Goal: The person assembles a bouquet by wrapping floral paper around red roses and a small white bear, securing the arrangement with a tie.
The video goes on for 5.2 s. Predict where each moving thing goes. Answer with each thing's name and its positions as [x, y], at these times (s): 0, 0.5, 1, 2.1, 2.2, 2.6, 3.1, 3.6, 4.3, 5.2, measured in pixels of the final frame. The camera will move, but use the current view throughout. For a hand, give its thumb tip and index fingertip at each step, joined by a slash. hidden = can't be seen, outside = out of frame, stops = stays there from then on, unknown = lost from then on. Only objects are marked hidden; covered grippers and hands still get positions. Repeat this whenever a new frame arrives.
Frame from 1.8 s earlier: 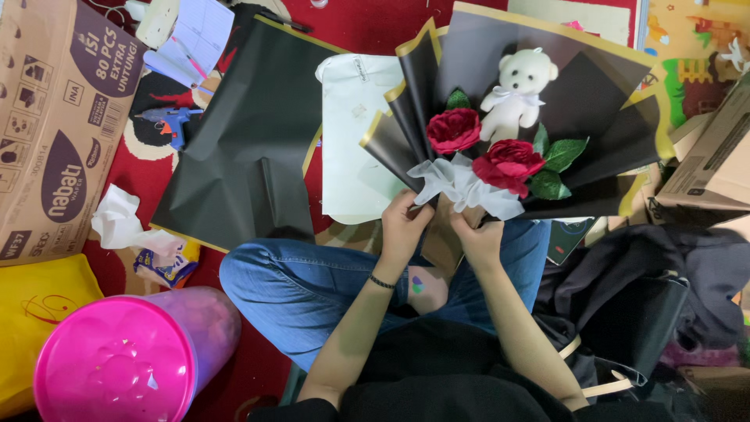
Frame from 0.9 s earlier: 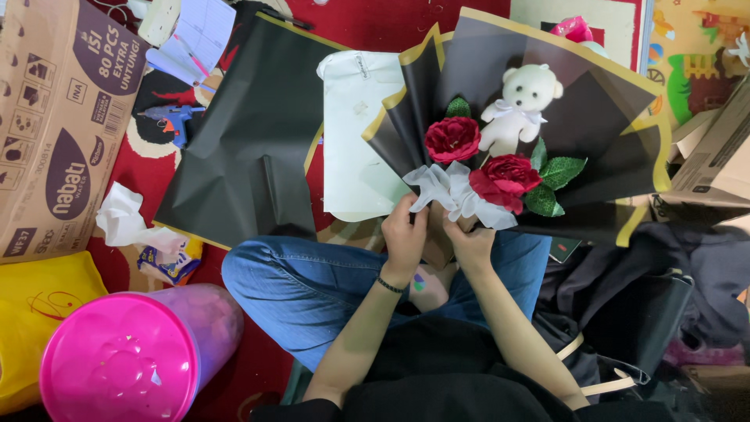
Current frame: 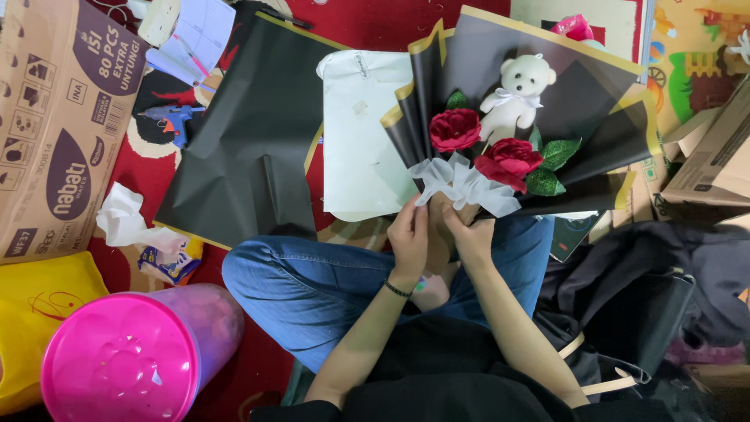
bouquet of red roses and white bear in black gold-edged paper: [497, 138] [511, 125] [491, 132] [493, 132] [494, 133] [491, 128] [494, 128] [493, 128] [494, 124] [496, 130]
left hand: [423, 205]/[425, 192] [410, 198]/[401, 196] [430, 200]/[414, 178] [418, 205]/[428, 206] [421, 205]/[427, 201] [440, 204]/[438, 190] [432, 206]/[431, 201] [432, 203]/[432, 200] [437, 204]/[438, 192] [430, 196]/[425, 192]
right hand: [445, 208]/[462, 190] [462, 199]/[481, 181] [449, 213]/[470, 186] [451, 205]/[465, 190] [450, 206]/[466, 190] [453, 207]/[465, 193] [453, 207]/[470, 187] [452, 207]/[470, 183] stops

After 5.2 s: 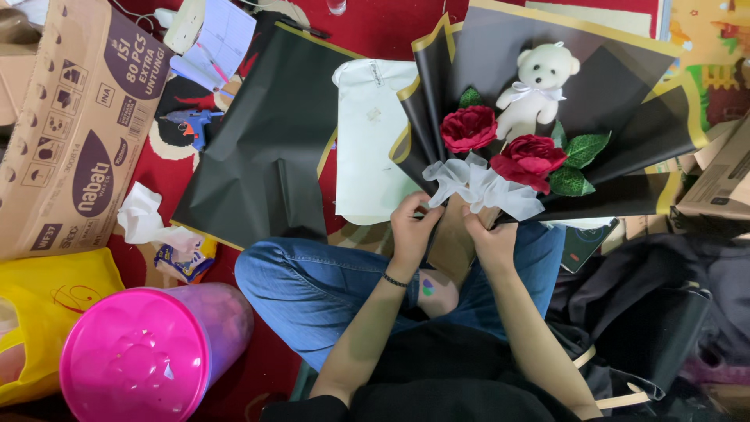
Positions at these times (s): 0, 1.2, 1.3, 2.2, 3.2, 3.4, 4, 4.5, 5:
bouquet of red roses and white bear in black gold-edged paper: [509, 138] [506, 137] [502, 141] [508, 130] [531, 141] [522, 137] [501, 123] [511, 111] [498, 116]
left hand: [441, 202]/[436, 198] [435, 204]/[442, 206] [435, 203]/[445, 204] [478, 245]/[436, 193] [472, 260]/[445, 198] [475, 252]/[443, 192] [480, 242]/[438, 189] [455, 213]/[443, 192] [449, 196]/[445, 177]
right hand: [464, 209]/[483, 187] [463, 207]/[474, 197] [465, 210]/[472, 210] [473, 208]/[478, 198] [529, 221]/[513, 207] [529, 253]/[519, 237] [465, 209]/[478, 191] [477, 200]/[494, 191] [468, 209]/[489, 196]

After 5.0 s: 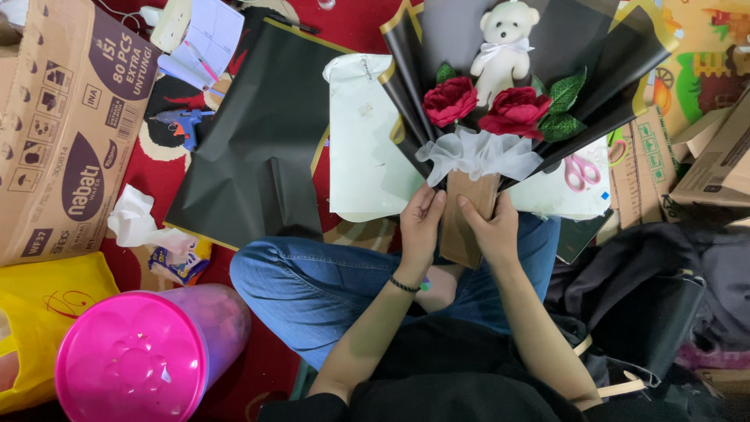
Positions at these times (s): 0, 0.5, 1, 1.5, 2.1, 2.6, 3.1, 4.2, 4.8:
bouquet of red roses and white bear in black gold-edged paper: [490, 108] [486, 104] [489, 104] [495, 99] [496, 103] [479, 107] [481, 114] [475, 115] [454, 138]
left hand: [443, 190]/[438, 172] [437, 187]/[440, 170] [444, 197]/[441, 188] [442, 195]/[443, 180] [438, 191]/[435, 173] [420, 193]/[412, 185] [435, 193]/[434, 182] [465, 190]/[439, 152] [441, 214]/[409, 172]
right hand: [462, 202]/[483, 189] [461, 199]/[482, 187] [462, 200]/[483, 189] [463, 194]/[482, 191] [463, 188]/[471, 187] [453, 201]/[465, 194] [459, 204]/[475, 191] [452, 209]/[479, 192] [432, 225]/[457, 209]

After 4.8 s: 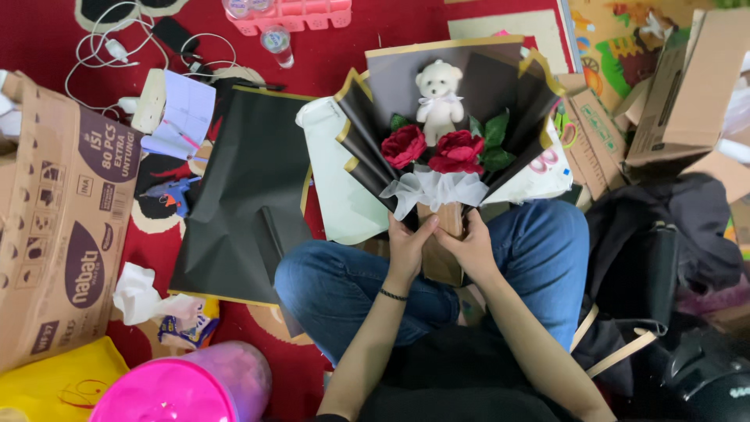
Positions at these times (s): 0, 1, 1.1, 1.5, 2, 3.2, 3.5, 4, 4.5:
bouquet of red roses and white bear in black gold-edged paper: [436, 150] [428, 156] [442, 154] [420, 152] [467, 170] [475, 191] [480, 192] [486, 190] [503, 185]
left hand: [440, 218]/[403, 187] [428, 229]/[387, 211] [434, 230]/[394, 211] [422, 231]/[378, 211] [458, 245]/[412, 217] [455, 254]/[441, 232] [449, 253]/[444, 231] [459, 257]/[440, 231] [458, 260]/[454, 249]
right hand: [433, 232]/[452, 213] [449, 271]/[467, 264] [445, 281]/[462, 272] [447, 299]/[449, 270] [453, 260]/[464, 238] [467, 270]/[498, 234] [467, 268]/[498, 232] [468, 266]/[495, 235] [475, 264]/[497, 236]

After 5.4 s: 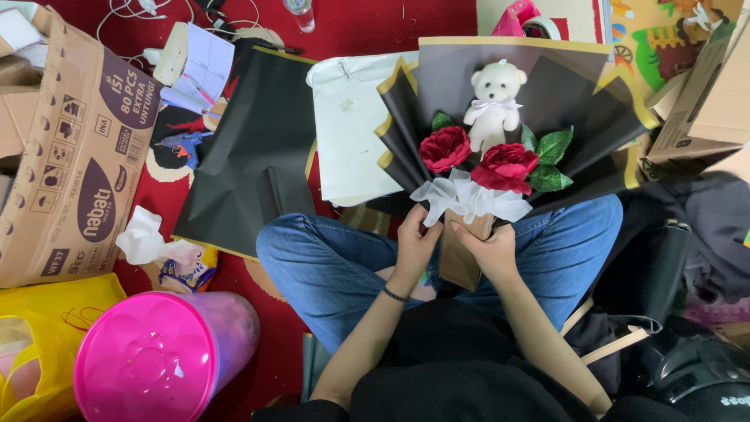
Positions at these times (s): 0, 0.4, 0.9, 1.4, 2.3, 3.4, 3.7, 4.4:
bouquet of red roses and white bear in black gold-edged paper: [483, 152] [483, 151] [491, 148] [495, 142] [470, 153] [501, 142] [508, 138] [507, 138]
left hand: [439, 221]/[441, 215] [443, 222]/[439, 199] [444, 214]/[447, 211] [427, 210]/[431, 208] [434, 212]/[435, 211] [447, 215]/[448, 202] [438, 206]/[446, 195] [444, 207]/[445, 202]
right hand: [454, 233]/[472, 213] [455, 231]/[476, 206] [459, 232]/[476, 210] [458, 225]/[478, 201] [453, 222]/[472, 197] [458, 224]/[479, 198] [458, 221]/[483, 196] [458, 214]/[482, 194]

